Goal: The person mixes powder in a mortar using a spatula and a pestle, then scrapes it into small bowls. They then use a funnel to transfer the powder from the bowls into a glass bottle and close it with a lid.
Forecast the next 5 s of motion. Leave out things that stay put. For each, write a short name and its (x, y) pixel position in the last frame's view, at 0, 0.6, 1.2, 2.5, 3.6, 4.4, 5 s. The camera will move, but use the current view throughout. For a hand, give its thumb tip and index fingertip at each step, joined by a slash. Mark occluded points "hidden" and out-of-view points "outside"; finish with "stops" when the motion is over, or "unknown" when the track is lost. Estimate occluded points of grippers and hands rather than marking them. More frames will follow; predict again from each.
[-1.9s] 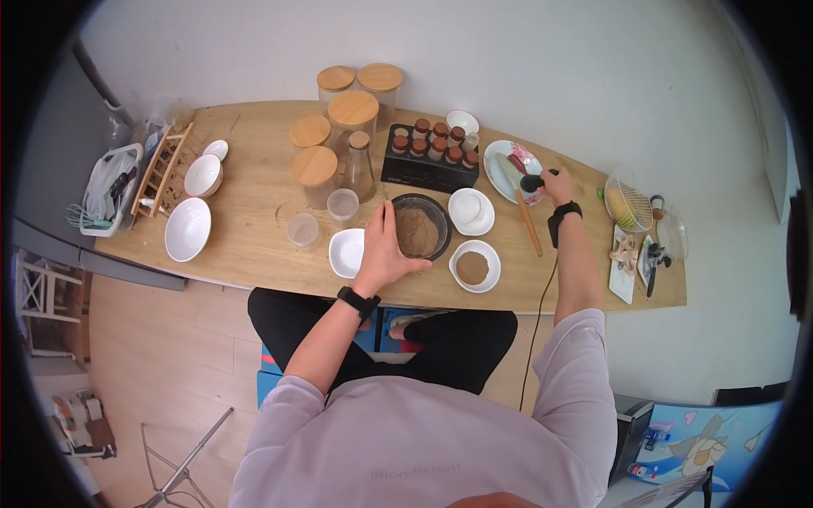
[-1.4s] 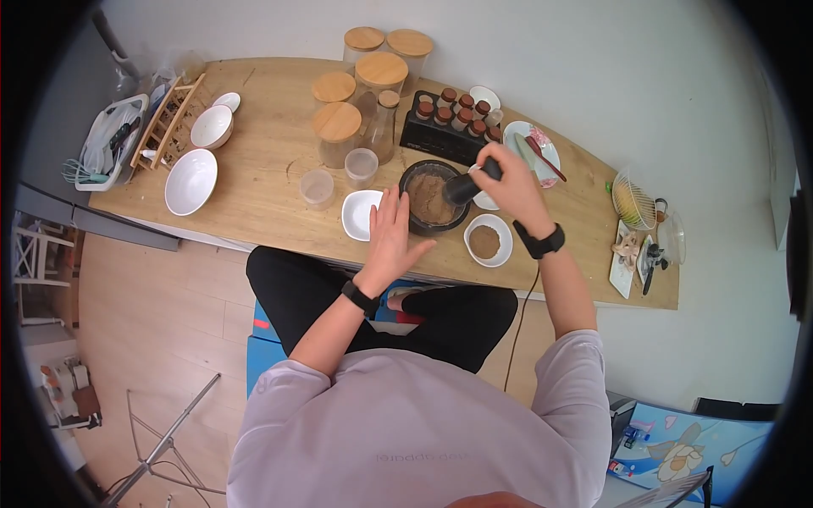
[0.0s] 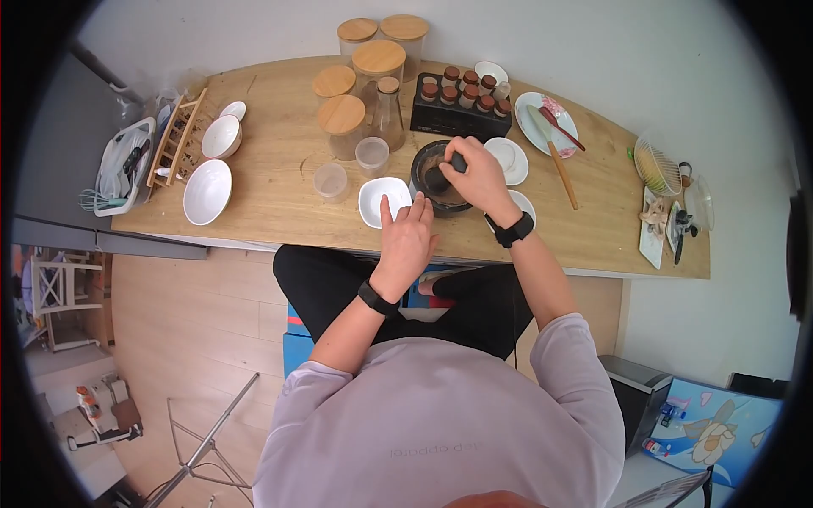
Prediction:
black pestle: (446, 171) (454, 156) (455, 162) (458, 173) (474, 163) (454, 164) (463, 167)
right hand: (442, 167)/(450, 159) (447, 149)/(456, 142) (448, 157)/(457, 148) (453, 168)/(463, 160) (472, 157)/(479, 152) (449, 157)/(457, 150) (459, 158)/(468, 152)

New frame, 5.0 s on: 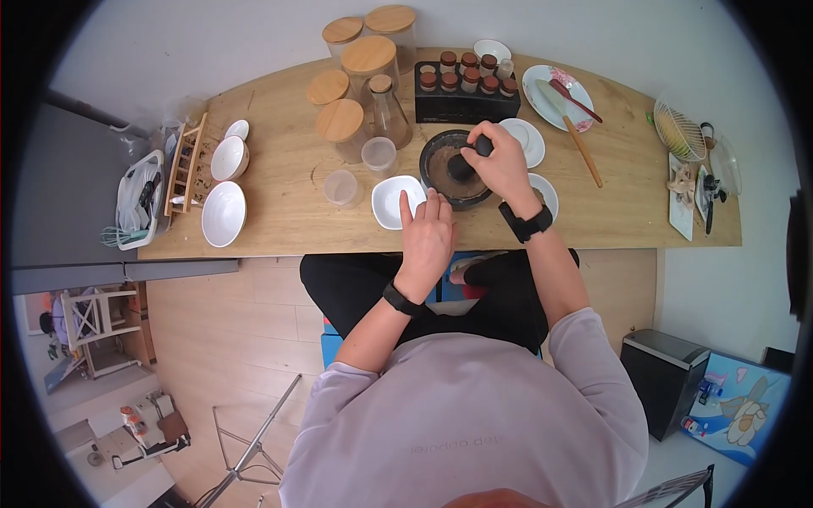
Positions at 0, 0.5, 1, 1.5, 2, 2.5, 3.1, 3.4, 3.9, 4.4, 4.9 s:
right hand: (465, 149)/(475, 141) (462, 152)/(474, 145) (458, 150)/(467, 140) (459, 148)/(470, 137) (462, 161)/(471, 151) (469, 152)/(473, 142) (455, 163)/(462, 152) (452, 154)/(459, 143) (460, 165)/(464, 154) (458, 156)/(463, 141) (461, 161)/(467, 146)

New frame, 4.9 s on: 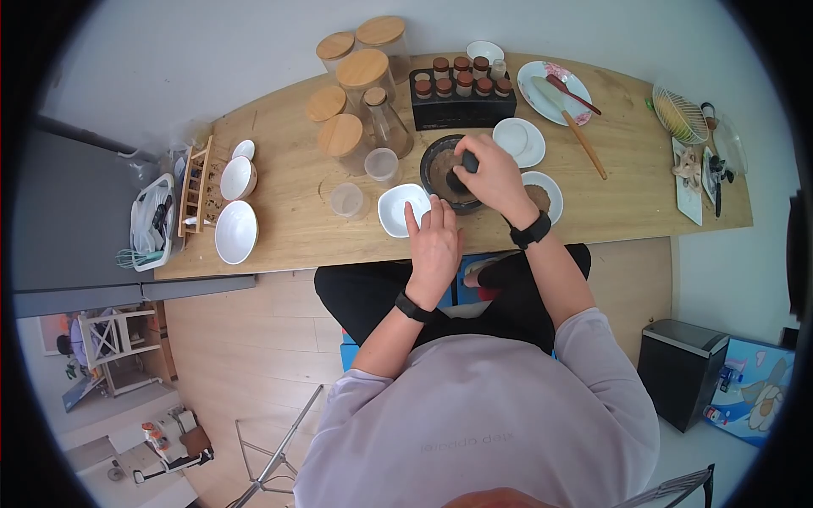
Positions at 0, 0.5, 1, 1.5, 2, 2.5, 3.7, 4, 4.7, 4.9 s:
black pestle: (464, 170) (468, 170) (473, 162) (453, 162) (457, 168) (465, 161) (471, 165) (477, 162) (476, 156) (467, 160)
right hand: (460, 166)/(464, 150) (466, 167)/(468, 151) (467, 156)/(468, 140) (450, 163)/(451, 143) (456, 169)/(453, 146) (460, 160)/(462, 136) (470, 159)/(478, 142) (472, 157)/(485, 143) (470, 152)/(482, 135) (465, 154)/(477, 139)

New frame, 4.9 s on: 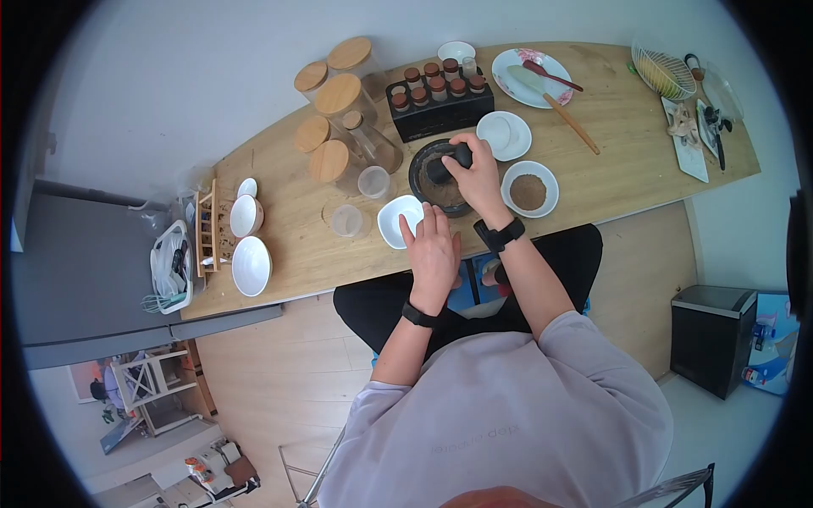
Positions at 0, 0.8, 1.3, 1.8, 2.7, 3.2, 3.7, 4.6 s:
right hand: (447, 158)/(455, 141) (455, 164)/(461, 146) (452, 163)/(461, 144) (452, 169)/(457, 151) (445, 172)/(449, 151) (450, 160)/(453, 140) (445, 173)/(445, 151) (437, 172)/(433, 150)

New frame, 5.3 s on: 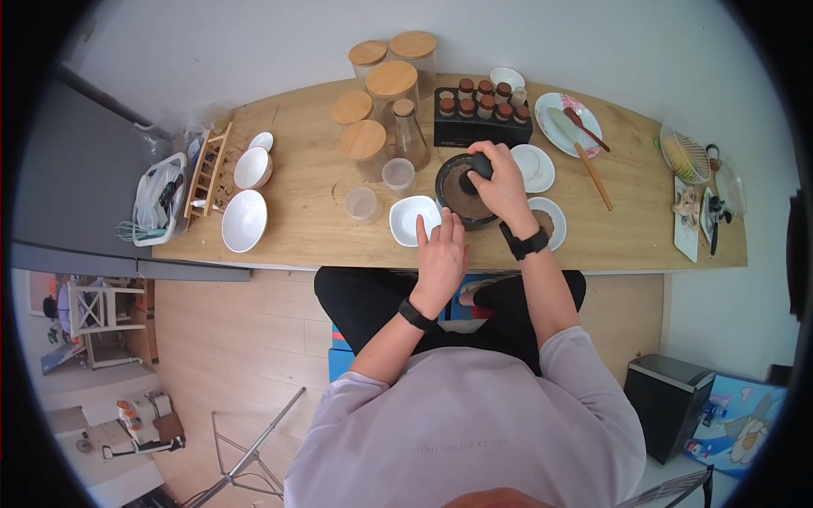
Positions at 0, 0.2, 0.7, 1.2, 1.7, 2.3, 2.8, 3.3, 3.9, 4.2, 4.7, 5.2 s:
black pestle: (475, 174) (475, 180) (473, 181) (483, 182) (469, 189) (479, 177) (468, 178) (472, 171) (482, 177) (488, 180) (480, 190) (483, 188)
right hand: (471, 173)/(474, 152) (473, 179)/(474, 158) (470, 180)/(471, 159) (478, 184)/(478, 162) (467, 192)/(468, 169) (471, 179)/(480, 159) (462, 178)/(469, 159) (466, 169)/(471, 149) (480, 175)/(485, 158) (483, 182)/(487, 163) (482, 190)/(479, 173) (481, 190)/(479, 173)

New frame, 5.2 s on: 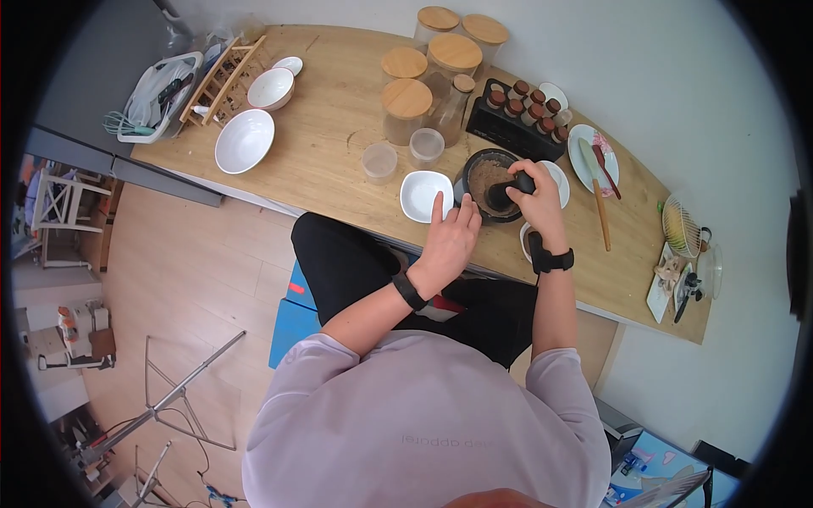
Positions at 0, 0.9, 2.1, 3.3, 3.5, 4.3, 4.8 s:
black pestle: (512, 189) (521, 176) (509, 182) (521, 179) (509, 180) (510, 177) (512, 166)
right hand: (509, 191)/(514, 174) (516, 169)/(526, 165) (505, 172)/(514, 168) (519, 170)/(525, 165) (508, 170)/(514, 164) (509, 167)/(516, 161) (511, 156)/(519, 151)

